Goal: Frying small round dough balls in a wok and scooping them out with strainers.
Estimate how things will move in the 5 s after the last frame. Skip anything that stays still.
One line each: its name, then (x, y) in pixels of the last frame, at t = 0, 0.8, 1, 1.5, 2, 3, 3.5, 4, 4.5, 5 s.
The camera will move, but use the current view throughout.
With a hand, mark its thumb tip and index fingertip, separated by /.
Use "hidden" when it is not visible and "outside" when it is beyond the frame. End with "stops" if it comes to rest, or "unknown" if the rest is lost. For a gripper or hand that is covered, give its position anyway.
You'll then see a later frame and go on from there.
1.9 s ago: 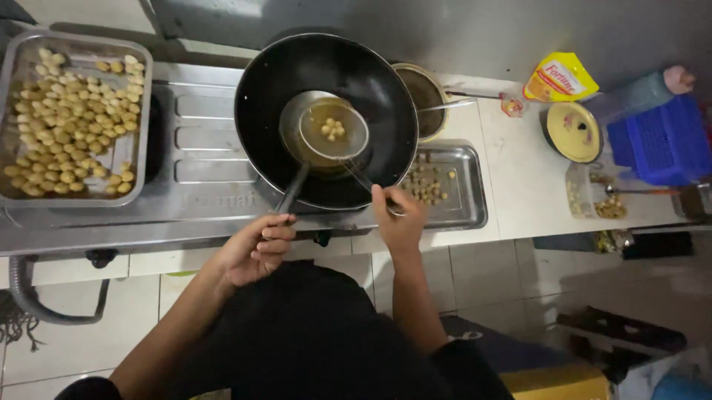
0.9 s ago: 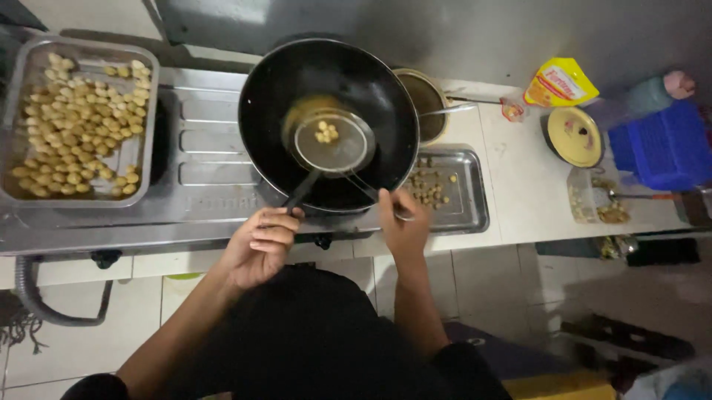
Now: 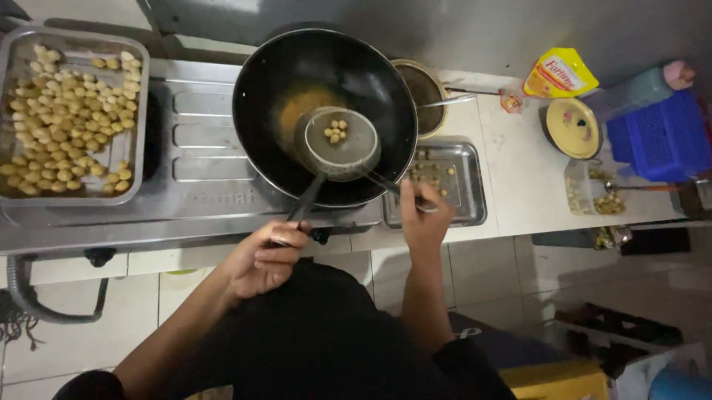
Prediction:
wire mesh strainer: (340, 139) (336, 144) (334, 139) (335, 146) (334, 143) (327, 134) (325, 128) (317, 125) (320, 129) (329, 125)
perforated metal skimmer with dark handle: (337, 144) (323, 137) (320, 136) (321, 136) (321, 135) (323, 137) (323, 133) (316, 131) (319, 126) (323, 130)
small batch of fried dough balls: (336, 131) (331, 127) (329, 125) (326, 125) (328, 130) (324, 125) (322, 121) (313, 116) (315, 116) (325, 123)
left hand: (290, 225)/(297, 228) (285, 216)/(293, 220) (285, 216)/(293, 220) (284, 215)/(293, 220) (283, 214)/(292, 217) (283, 216)/(292, 221) (285, 215)/(292, 216) (278, 211)/(290, 214) (296, 227)/(296, 232) (286, 229)/(293, 229)
right hand: (408, 185)/(409, 198) (389, 187)/(393, 198) (383, 185)/(389, 200) (383, 191)/(387, 198) (390, 187)/(390, 195) (382, 186)/(389, 202) (381, 183)/(392, 195) (367, 177)/(372, 182) (372, 183)/(375, 186) (387, 182)/(389, 186)

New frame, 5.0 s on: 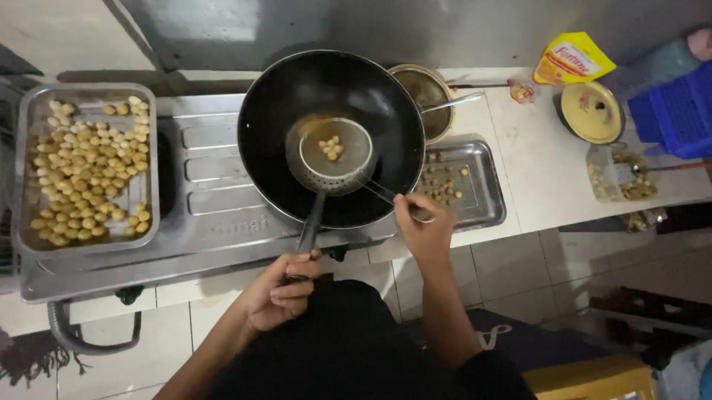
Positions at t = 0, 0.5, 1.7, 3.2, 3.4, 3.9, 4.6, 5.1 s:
wire mesh strainer: (336, 149) (346, 130) (336, 114) (361, 115) (404, 98) (452, 93) (402, 84) (400, 82)
perforated metal skimmer with dark handle: (330, 156) (334, 140) (319, 123) (362, 117) (414, 104) (457, 101) (422, 91) (420, 83)
small batch of fried dough balls: (332, 148) (342, 124) (322, 116) (358, 116) (404, 102) (460, 95) (410, 86) hidden
left hand: (303, 257)/(310, 258) (296, 256)/(307, 257) (297, 252)/(305, 248) (333, 242)/(344, 240) (388, 239)/(396, 236) (487, 181)/(476, 193) (449, 154)/(448, 167) (481, 176)/(481, 183)
right hand: (400, 200)/(403, 203) (426, 193)/(428, 195) (471, 169)/(454, 169) (499, 166)/(483, 168) (549, 169)/(529, 168) (556, 142)/(543, 142) (480, 126)/(476, 126) (493, 127)/(491, 131)

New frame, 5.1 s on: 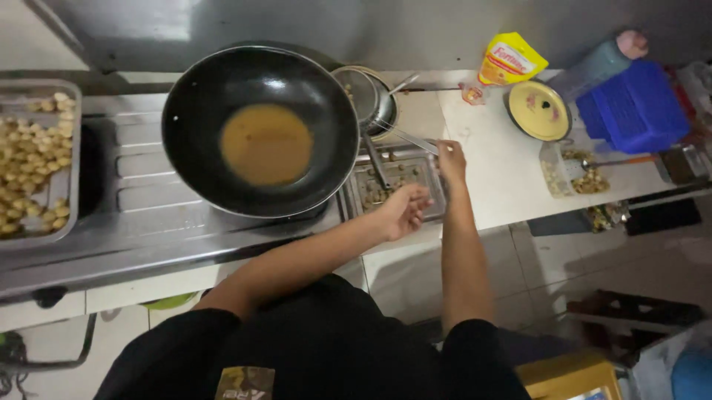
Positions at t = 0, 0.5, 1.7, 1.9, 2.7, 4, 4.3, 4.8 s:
wire mesh strainer: (356, 97) (338, 88) stops
handful of dough balls: hidden hidden outside outside outside (206, 183) (192, 160) (192, 160)
handful of dough balls: hidden hidden hidden hidden hidden outside (2, 181) (157, 199)
left hand: (424, 188)/(426, 195) (312, 131)/(310, 122) outside outside outside (6, 202)/(4, 198) (3, 188)/(3, 172) (164, 209)/(181, 199)
right hand: (441, 140)/(441, 143) (321, 125)/(322, 119) (33, 196)/(17, 199) (25, 199)/(1, 196) outside (219, 200)/(228, 196) (219, 205)/(222, 198) (146, 210)/(129, 194)

